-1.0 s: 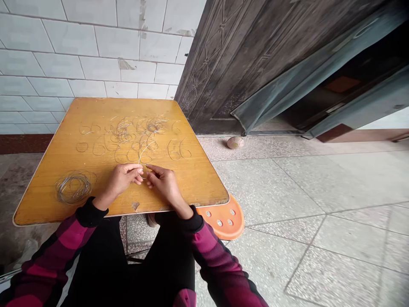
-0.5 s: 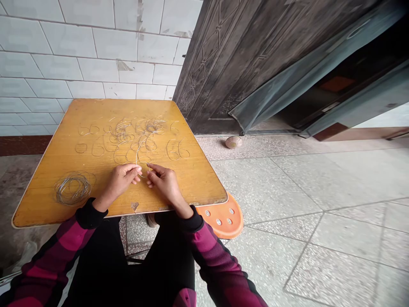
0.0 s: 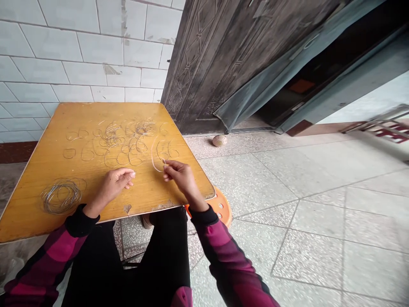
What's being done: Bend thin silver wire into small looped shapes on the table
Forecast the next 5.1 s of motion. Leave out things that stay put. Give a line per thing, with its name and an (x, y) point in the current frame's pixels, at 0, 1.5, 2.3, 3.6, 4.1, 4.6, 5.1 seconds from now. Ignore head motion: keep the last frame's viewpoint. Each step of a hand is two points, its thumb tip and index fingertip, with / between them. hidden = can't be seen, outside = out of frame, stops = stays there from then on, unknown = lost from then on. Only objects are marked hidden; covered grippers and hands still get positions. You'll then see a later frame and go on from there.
thin silver wire piece: (154, 159) (172, 152) stops
thin silver wire piece: hidden hidden (54, 179) (86, 205) (103, 191) (93, 189) (95, 201)
left hand: (134, 174)/(135, 175) (65, 203)/(64, 207) (40, 179)/(49, 179) (59, 172)/(66, 168) (90, 186)/(91, 185) (98, 185)/(99, 185) (97, 182)/(96, 182)
right hand: (163, 166)/(160, 162) (115, 194)/(111, 192) (61, 181)/(59, 186) (101, 212)/(98, 213) (121, 198)/(112, 194) (111, 213)/(106, 208) (103, 226)/(93, 222)

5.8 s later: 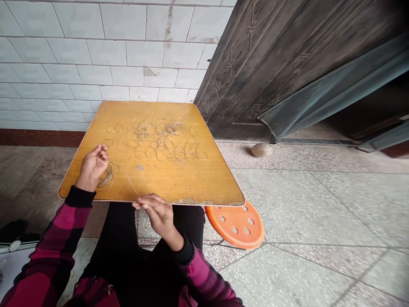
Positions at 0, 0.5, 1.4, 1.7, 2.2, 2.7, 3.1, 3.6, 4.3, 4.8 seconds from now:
thin silver wire piece: (128, 177) (140, 147) (146, 139) (150, 142) (154, 146) (153, 147) stops
left hand: (106, 148)/(106, 150) (146, 163)/(146, 164) (148, 148)/(148, 151) (149, 148)/(150, 154) (153, 152)/(154, 158) (152, 152)/(152, 155) (150, 151)/(151, 153) (150, 152)/(150, 157) (148, 158)/(151, 154) (148, 158)/(151, 155)
right hand: (143, 204)/(136, 199) (159, 174)/(155, 172) (157, 153)/(152, 147) (159, 156)/(152, 148) (160, 160)/(153, 153) (157, 155)/(152, 152) (158, 153)/(154, 154) (156, 155)/(150, 153) stops

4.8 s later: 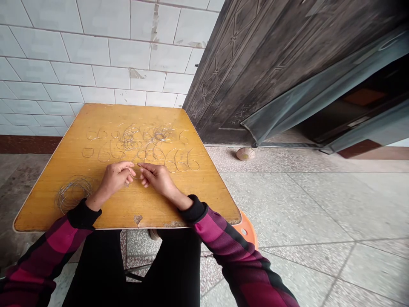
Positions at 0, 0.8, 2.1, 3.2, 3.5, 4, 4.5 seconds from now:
thin silver wire piece: (135, 161) (132, 160) (206, 161) (202, 163) stops
left hand: (132, 171)/(136, 168) (134, 163)/(133, 167) (137, 168)/(136, 167) (67, 215)/(66, 199) (61, 208)/(69, 195) (60, 205)/(72, 195) (71, 208)/(74, 199)
right hand: (140, 169)/(134, 166) (140, 167)/(136, 167) (213, 161)/(211, 162) (79, 216)/(85, 216) (83, 212)/(88, 213) (86, 204)/(90, 206) (91, 200)/(92, 201)

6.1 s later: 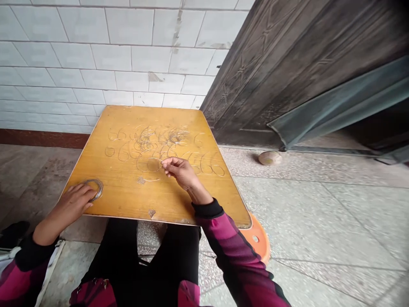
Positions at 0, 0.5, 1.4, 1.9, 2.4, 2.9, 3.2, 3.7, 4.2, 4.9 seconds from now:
thin silver wire piece: (152, 172) (154, 169) (162, 183) (170, 198) (171, 192) (167, 194) (169, 196) (164, 179) (153, 168) (148, 155)
left hand: (92, 199)/(98, 196) (153, 166)/(153, 167) (150, 168)/(149, 169) (161, 179)/(157, 182) (162, 180)/(158, 184) (158, 177)/(156, 179) (161, 179)/(158, 182) (151, 171)/(148, 172) (146, 167)/(144, 167) (146, 166)/(144, 167)
right hand: (162, 166)/(163, 165) (157, 175)/(153, 177) (177, 156)/(167, 156) (167, 165)/(163, 165) (182, 154)/(179, 154) (160, 171)/(157, 166) (162, 167)/(159, 165) (180, 153)/(176, 153) (162, 168)/(158, 168) (158, 171)/(152, 160)

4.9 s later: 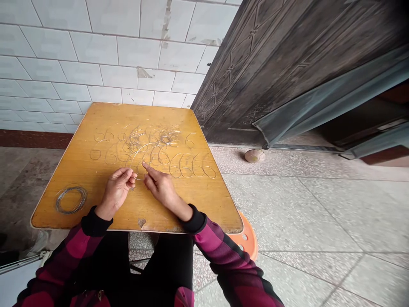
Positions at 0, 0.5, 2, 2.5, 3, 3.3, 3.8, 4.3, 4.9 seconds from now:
thin silver wire piece: (135, 159) (141, 159) (137, 161) (140, 162) (139, 163) (138, 164) (140, 163) (143, 165) (201, 188)
right hand: (146, 176)/(140, 163) (147, 177)/(138, 164) (144, 174)/(138, 174) (148, 179)/(144, 170) (149, 178)/(146, 176) (148, 176)/(146, 176) (148, 175)/(147, 176) (154, 178)/(152, 176) (210, 195)/(210, 198)

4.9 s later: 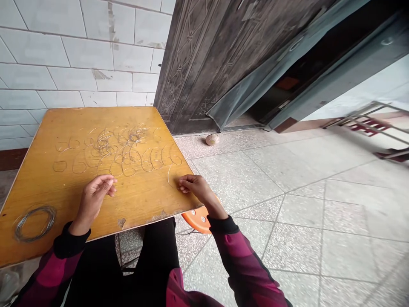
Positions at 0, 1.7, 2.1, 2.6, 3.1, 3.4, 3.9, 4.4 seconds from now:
coil of silver wire: (35, 223) hidden (33, 227) (48, 220) (82, 210) (116, 209) stops
thin silver wire piece: hidden hidden hidden (54, 198) (96, 183) (126, 173) (112, 166) (112, 176)
right hand: (178, 181)/(179, 183) (92, 226)/(87, 228) (50, 220)/(38, 214) (59, 201)/(55, 204) (101, 183)/(101, 184) (133, 172)/(132, 172) (120, 171)/(115, 169) (114, 178)/(111, 177)

